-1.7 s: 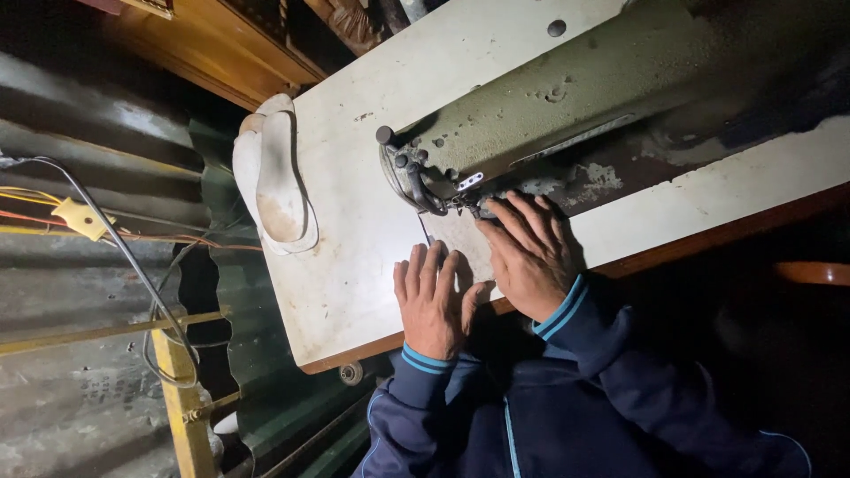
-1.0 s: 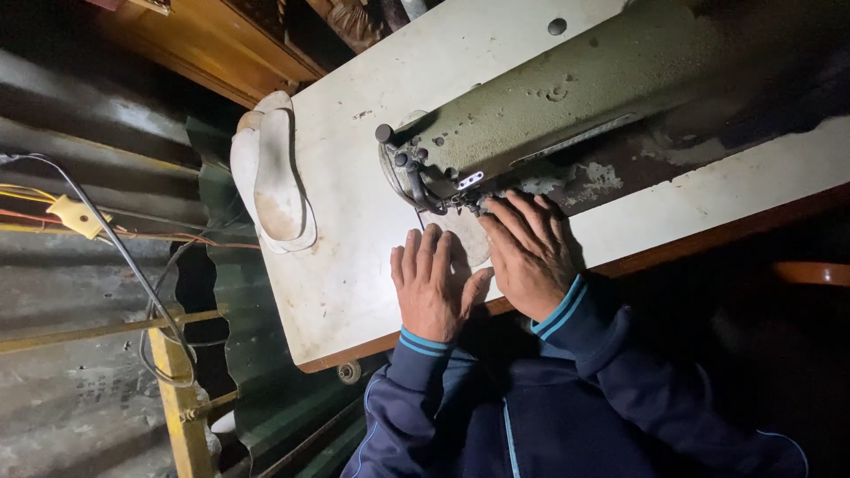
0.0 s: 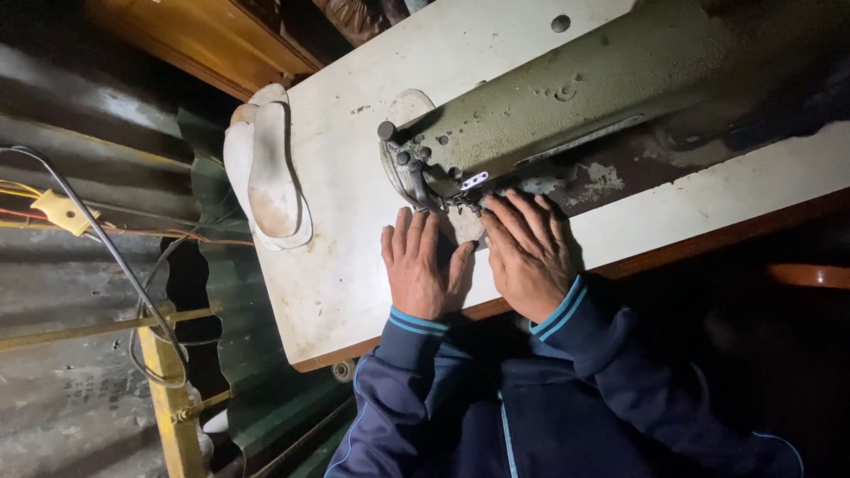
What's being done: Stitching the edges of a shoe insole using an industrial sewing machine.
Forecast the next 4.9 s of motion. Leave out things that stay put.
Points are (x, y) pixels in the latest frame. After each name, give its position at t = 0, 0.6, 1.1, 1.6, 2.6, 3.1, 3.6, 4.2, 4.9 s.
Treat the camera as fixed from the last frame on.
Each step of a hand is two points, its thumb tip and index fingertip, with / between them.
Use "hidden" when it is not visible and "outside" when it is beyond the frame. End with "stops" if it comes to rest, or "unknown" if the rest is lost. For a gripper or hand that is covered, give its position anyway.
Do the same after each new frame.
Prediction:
off-white shoe insole: (434, 173) (433, 158) (429, 149) (414, 159) (455, 251) (460, 259) (458, 259) (452, 244) (443, 236)
left hand: (475, 247)/(437, 214) (466, 243)/(434, 203) (414, 201)/(409, 173) (408, 207)/(396, 184) (493, 311)/(470, 279) (495, 337)/(468, 287) (491, 349)/(461, 290) (487, 337)/(466, 296) (474, 325)/(453, 292)
right hand: (489, 236)/(481, 216) (483, 238)/(481, 213) (480, 239)/(479, 212) (479, 240)/(479, 214) (479, 242)/(479, 217) (486, 241)/(480, 220) (486, 242)/(480, 220) (482, 246)/(478, 223) (472, 248)/(472, 226)

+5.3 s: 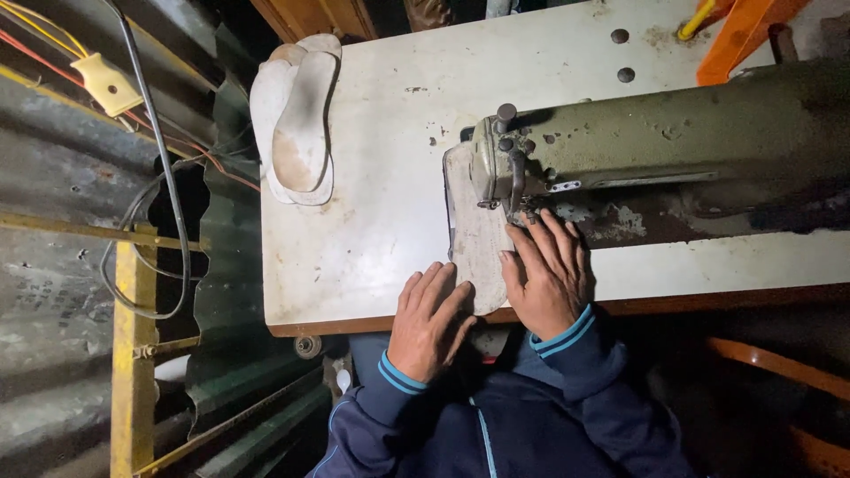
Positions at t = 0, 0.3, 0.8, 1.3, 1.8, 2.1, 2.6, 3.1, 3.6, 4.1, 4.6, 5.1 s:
off-white shoe insole: (474, 227) (473, 220) (473, 210) (471, 201) (472, 194) (471, 187) (468, 181) (466, 173) (462, 164) (453, 158) (434, 164) (425, 206)
left hand: (479, 317)/(471, 285) (479, 310)/(467, 277) (479, 297)/(463, 267) (479, 287)/(465, 257) (482, 280)/(466, 251) (481, 273)/(468, 246) (482, 265)/(468, 237) (478, 261)/(462, 227) (476, 252)/(461, 183) (476, 243)/(461, 178) (464, 228)/(447, 182) (458, 241)/(441, 215)

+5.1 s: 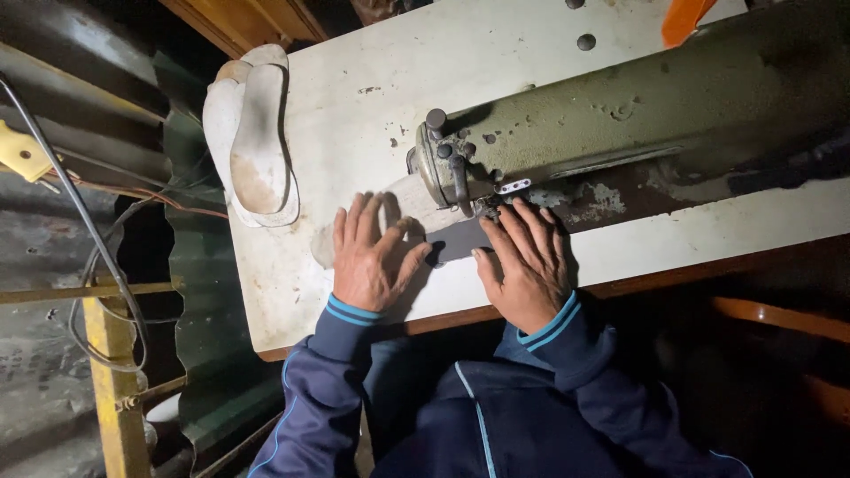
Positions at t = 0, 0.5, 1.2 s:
left hand: (430, 247)/(410, 222) (423, 251)/(404, 221) (415, 220)/(392, 198)
right hand: (476, 249)/(483, 222) (475, 252)/(482, 225) (559, 344)/(552, 333)

